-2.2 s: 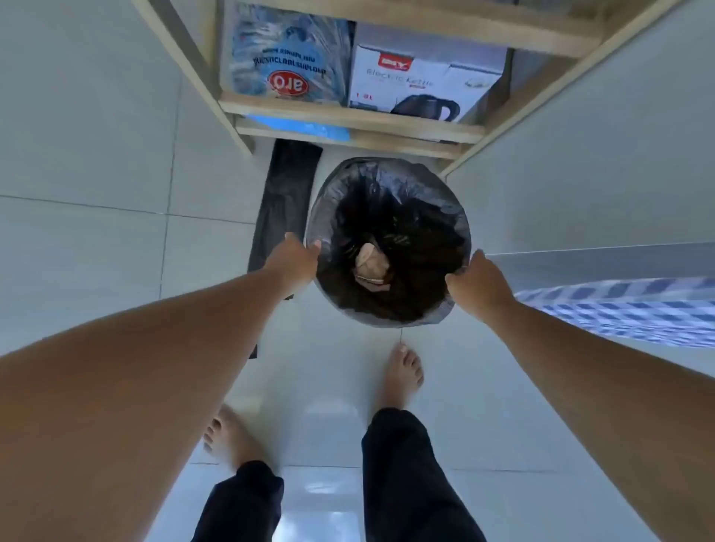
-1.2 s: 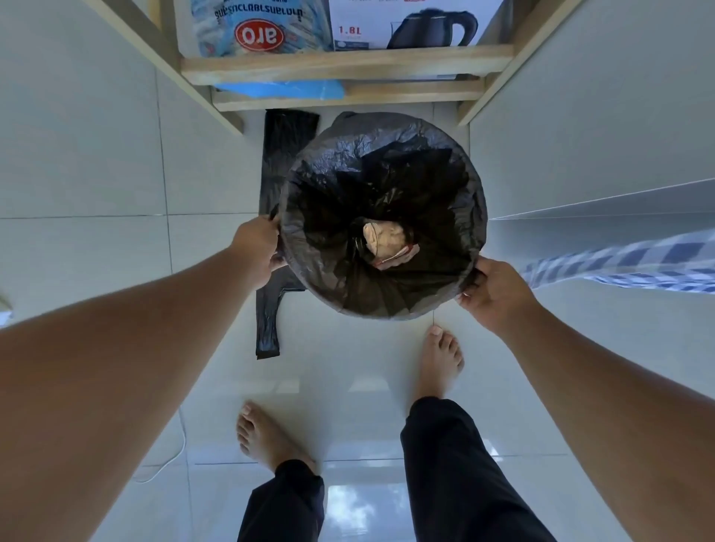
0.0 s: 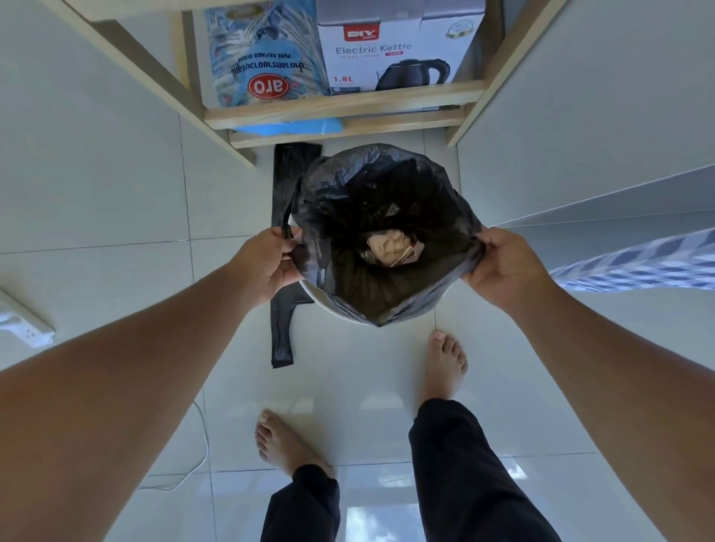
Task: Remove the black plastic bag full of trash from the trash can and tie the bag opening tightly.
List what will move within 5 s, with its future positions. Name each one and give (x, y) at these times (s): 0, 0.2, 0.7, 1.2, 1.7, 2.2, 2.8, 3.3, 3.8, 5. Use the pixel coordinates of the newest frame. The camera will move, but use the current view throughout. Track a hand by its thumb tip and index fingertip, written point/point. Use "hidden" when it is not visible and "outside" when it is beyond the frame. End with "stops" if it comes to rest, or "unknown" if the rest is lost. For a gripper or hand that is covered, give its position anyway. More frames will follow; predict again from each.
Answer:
black plastic bag with trash: (385, 232) (385, 224) (372, 225) (374, 216) (380, 222) (332, 224) (351, 342) (381, 327) (366, 330) (360, 313)
left hand: (298, 249)/(305, 236) (294, 253)/(297, 225) (282, 265)/(281, 228) (278, 181)/(285, 186) (266, 208)/(268, 224) (59, 158)/(43, 173) (242, 116)/(246, 80) (311, 223)/(336, 207) (353, 203)/(342, 241) (352, 205)/(355, 223)
right hand: (469, 239)/(462, 226) (473, 231)/(465, 203) (428, 262)/(426, 269) (464, 256)/(467, 254) (515, 176)/(499, 194) (667, 83)/(654, 113) (405, 155)/(435, 111) (425, 233)/(451, 212) (390, 265)/(418, 221) (401, 257)/(385, 265)

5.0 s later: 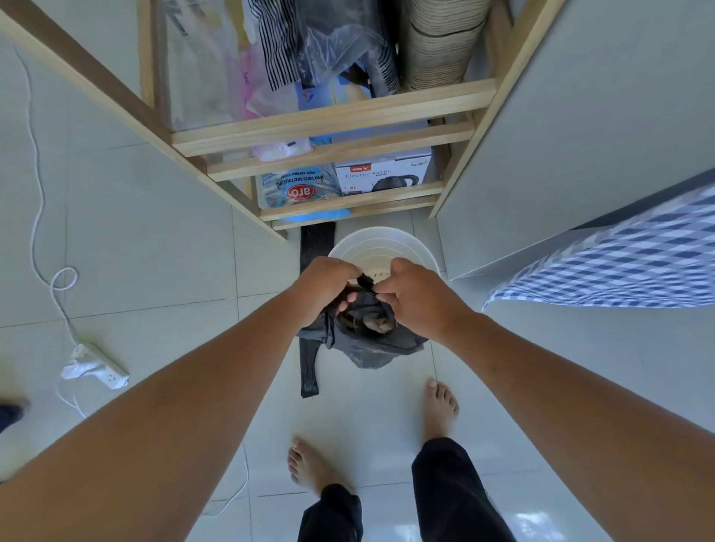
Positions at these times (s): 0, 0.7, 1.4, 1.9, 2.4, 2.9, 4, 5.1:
black plastic bag with trash: (366, 327) (377, 312) (372, 301) (341, 277) (352, 322) (361, 326) (370, 331) (377, 324)
left hand: (359, 272)/(361, 280) (376, 245)/(379, 294) (315, 256)/(336, 273) (287, 242)/(297, 243) (371, 295)/(369, 289) (390, 302)/(379, 315) (381, 328)/(385, 269) (377, 294)/(377, 293)
right hand: (385, 296)/(378, 301) (396, 276)/(391, 277) (446, 297)/(442, 304) (429, 276)/(424, 282) (414, 272)/(412, 280) (421, 265)/(406, 278) (400, 313)/(388, 316) (385, 300)/(380, 298)

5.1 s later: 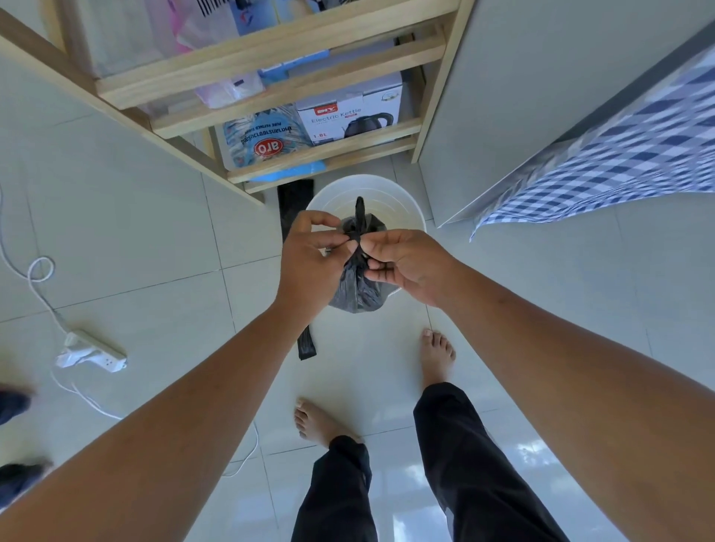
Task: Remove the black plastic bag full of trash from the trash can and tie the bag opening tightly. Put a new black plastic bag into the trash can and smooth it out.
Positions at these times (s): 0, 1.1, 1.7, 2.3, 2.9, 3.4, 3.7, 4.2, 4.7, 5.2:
black plastic bag with trash: (361, 277) (466, 254) (466, 260) (438, 302) stops
empty black plastic bag: (293, 218) (293, 218) (293, 218) (293, 218) (293, 218) (276, 266) (233, 280) (139, 293) (224, 277) (256, 249)
left hand: (350, 241)/(350, 239) (486, 222)/(482, 223) (472, 264)/(475, 267) (357, 244)/(361, 256) (230, 291)/(232, 299) (294, 290)/(294, 294) (262, 287)/(260, 292) (197, 252)/(191, 279) (241, 235)/(255, 256) (218, 256)/(229, 246)
right hand: (360, 247)/(354, 245) (550, 249)/(550, 247) (519, 274)/(515, 266) (430, 282)/(430, 274) (290, 289)/(289, 280) (315, 296)/(318, 294) (290, 289)/(292, 294) (268, 240)/(266, 252) (316, 215)/(310, 235) (361, 202)/(371, 217)

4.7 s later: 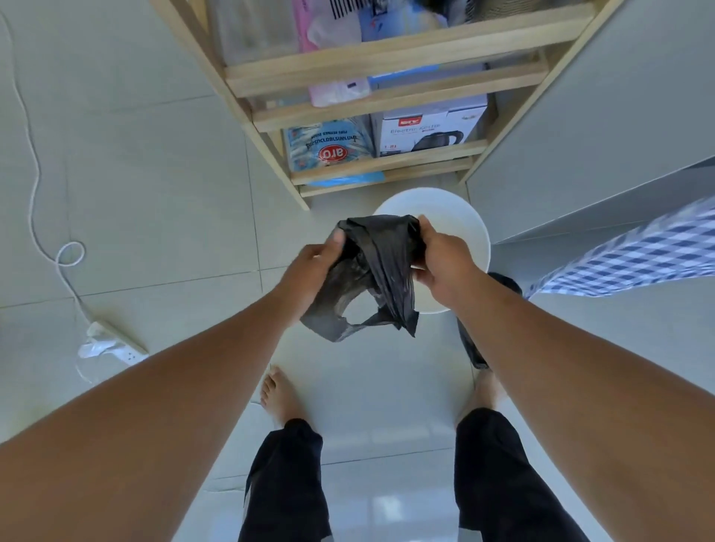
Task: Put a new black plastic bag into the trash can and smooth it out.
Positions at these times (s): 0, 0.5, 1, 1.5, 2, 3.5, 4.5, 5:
empty black plastic bag: (369, 268) (390, 247) (389, 242) (396, 235) (415, 262) (434, 242) (423, 224) (419, 232)
left hand: (349, 231)/(346, 255) (306, 252)/(320, 242) (306, 190)/(320, 217) (369, 196)/(359, 220) (314, 236)/(319, 231) (383, 210)/(378, 207) (379, 183)/(382, 198) (379, 213)/(382, 222)
right hand: (418, 219)/(407, 239) (460, 211)/(460, 227) (490, 253)/(480, 251) (427, 219)/(435, 192) (496, 228)/(479, 223) (509, 223)/(500, 204) (495, 203)/(488, 201) (492, 221)/(484, 220)

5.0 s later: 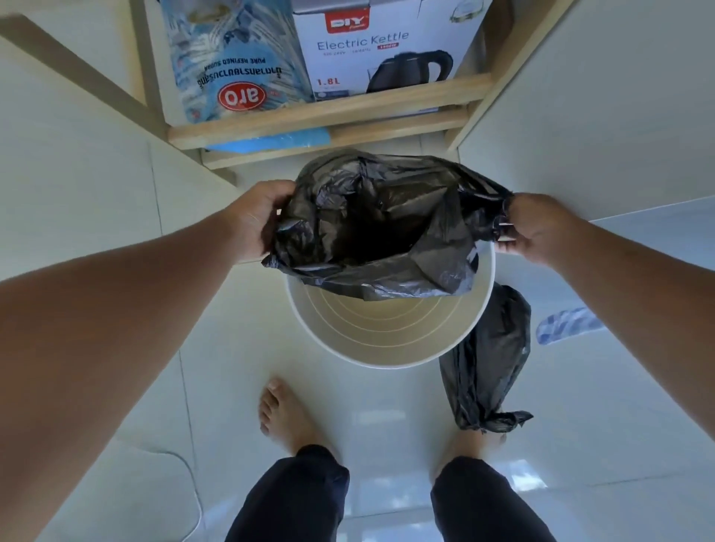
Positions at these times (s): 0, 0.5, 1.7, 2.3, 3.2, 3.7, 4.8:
empty black plastic bag: (382, 226) (387, 223) (392, 270) (376, 256) (377, 257) (383, 257) (384, 259)
left hand: (310, 198)/(319, 213) (285, 183)/(298, 194) (289, 308)/(301, 299) (275, 314)/(278, 311) (311, 338)/(314, 312) (319, 324)/(323, 304) (356, 246)/(362, 251)
right hand: (495, 212)/(483, 210) (495, 194)/(484, 201) (456, 374)/(444, 352) (455, 344)/(454, 345) (439, 350)/(429, 330) (460, 333)/(451, 324) (405, 236)/(404, 244)

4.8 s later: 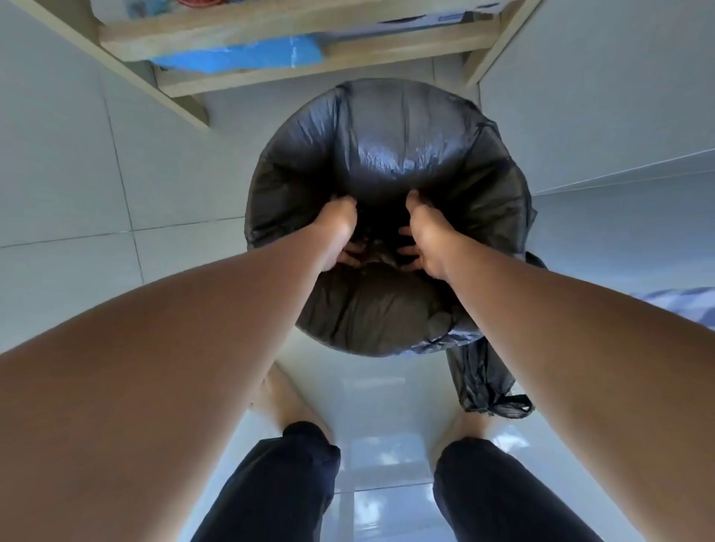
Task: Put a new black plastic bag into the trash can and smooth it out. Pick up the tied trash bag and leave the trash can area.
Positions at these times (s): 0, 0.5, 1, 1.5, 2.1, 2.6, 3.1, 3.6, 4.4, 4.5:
black plastic bag with trash: (483, 369) (483, 369) (483, 369) (483, 369) (483, 369) (519, 330) outside hidden hidden hidden
empty black plastic bag: (385, 218) (385, 216) (386, 224) (419, 157) (411, 145) (411, 145) (411, 145) (411, 145) hidden hidden
white round trash can: (385, 220) (385, 220) (389, 227) (425, 158) (408, 149) (408, 149) (408, 149) (408, 149) hidden hidden
left hand: (352, 198)/(359, 207) (349, 173)/(351, 201) (258, 209)/(245, 248) (280, 142)/(287, 166) (452, 312)/(424, 347) (490, 347)/(491, 352) outside unknown
right hand: (413, 188)/(409, 199) (393, 180)/(405, 185) (490, 250)/(505, 278) (545, 181)/(552, 203) (565, 352)/(559, 354) (534, 355)/(519, 354) outside unknown

